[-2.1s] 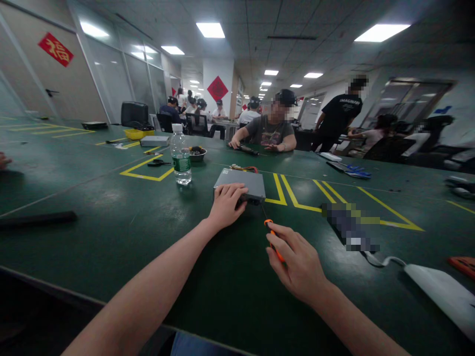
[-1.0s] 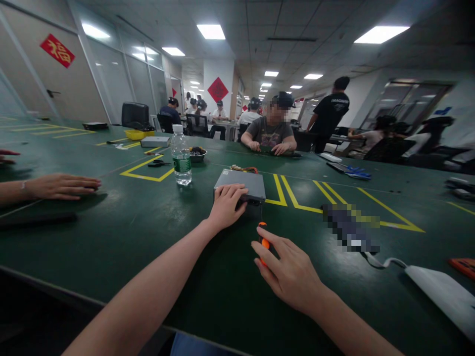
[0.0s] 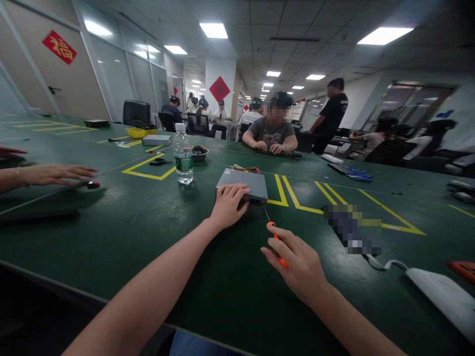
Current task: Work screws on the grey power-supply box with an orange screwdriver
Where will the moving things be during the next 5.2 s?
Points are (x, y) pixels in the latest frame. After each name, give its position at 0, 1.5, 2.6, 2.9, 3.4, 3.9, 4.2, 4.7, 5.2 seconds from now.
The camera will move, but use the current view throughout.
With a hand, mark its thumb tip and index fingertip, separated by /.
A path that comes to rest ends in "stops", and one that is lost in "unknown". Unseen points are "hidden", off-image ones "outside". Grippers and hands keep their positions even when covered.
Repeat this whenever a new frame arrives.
orange and black screwdriver: (274, 234) (277, 231) (279, 233) (275, 233) (268, 236) (261, 231) (256, 233) (231, 237) (230, 236)
right hand: (269, 249)/(268, 245) (279, 244)/(272, 233) (279, 241)/(278, 234) (273, 244)/(269, 234) (268, 250)/(261, 242) (261, 246)/(254, 238) (253, 249)/(251, 238) (246, 258)/(235, 246) (234, 247)/(221, 235)

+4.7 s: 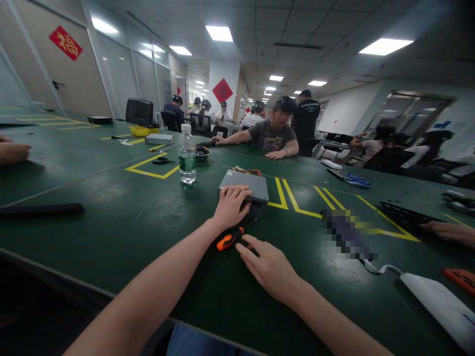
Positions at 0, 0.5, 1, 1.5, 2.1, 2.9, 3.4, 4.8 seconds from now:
orange and black screwdriver: (233, 236) (232, 236) (266, 253) (258, 234) (259, 231) (254, 232) (251, 235) (254, 232)
left hand: (249, 204)/(253, 194) (247, 203)/(254, 193) (248, 201)/(253, 194) (247, 201)/(252, 194) (247, 201)/(253, 193) (245, 206)/(253, 192) (247, 205)/(253, 191) (248, 207)/(248, 205)
right hand: (248, 257)/(237, 246) (236, 247)/(223, 235) (275, 270)/(258, 255) (265, 249)/(252, 238) (266, 247)/(254, 236) (249, 232)/(254, 233) (245, 229)/(247, 233) (248, 224)/(248, 232)

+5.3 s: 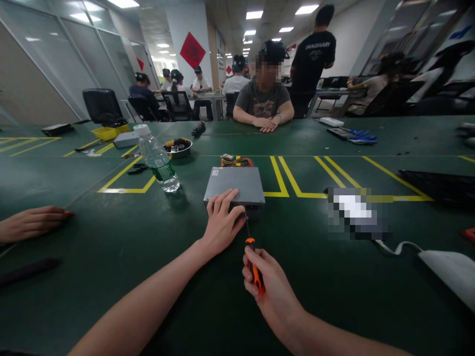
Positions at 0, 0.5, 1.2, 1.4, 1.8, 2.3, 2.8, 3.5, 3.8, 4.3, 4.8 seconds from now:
orange and black screwdriver: (252, 253) (252, 253) (249, 253) (249, 253) (250, 251) (251, 251) (251, 253) (285, 243) (262, 240) (256, 245) (283, 261)
left hand: (243, 216)/(243, 212) (242, 216)/(242, 206) (237, 213)/(244, 197) (237, 211)/(244, 197) (237, 211)/(244, 197) (239, 209)/(243, 198) (240, 207)/(243, 199) (233, 213)/(243, 200) (259, 245)/(267, 240) (246, 226)/(252, 229) (253, 231)/(261, 226)
right hand: (245, 245)/(250, 256) (245, 246)/(245, 254) (251, 246)/(239, 250) (243, 246)/(243, 253) (245, 244)/(244, 254) (249, 242)/(246, 251) (252, 242)/(242, 252) (277, 236)/(270, 226) (262, 254)/(259, 255) (259, 260)/(265, 248) (276, 265)/(270, 253)

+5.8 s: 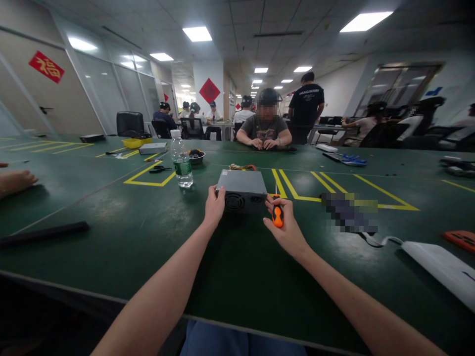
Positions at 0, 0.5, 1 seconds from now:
orange and black screwdriver: (278, 208) (293, 213) (276, 232)
left hand: (222, 187)/(221, 187) (223, 188)/(217, 175) (241, 204)/(249, 191)
right hand: (265, 219)/(272, 205) (281, 220)/(282, 206) (270, 237)/(267, 231)

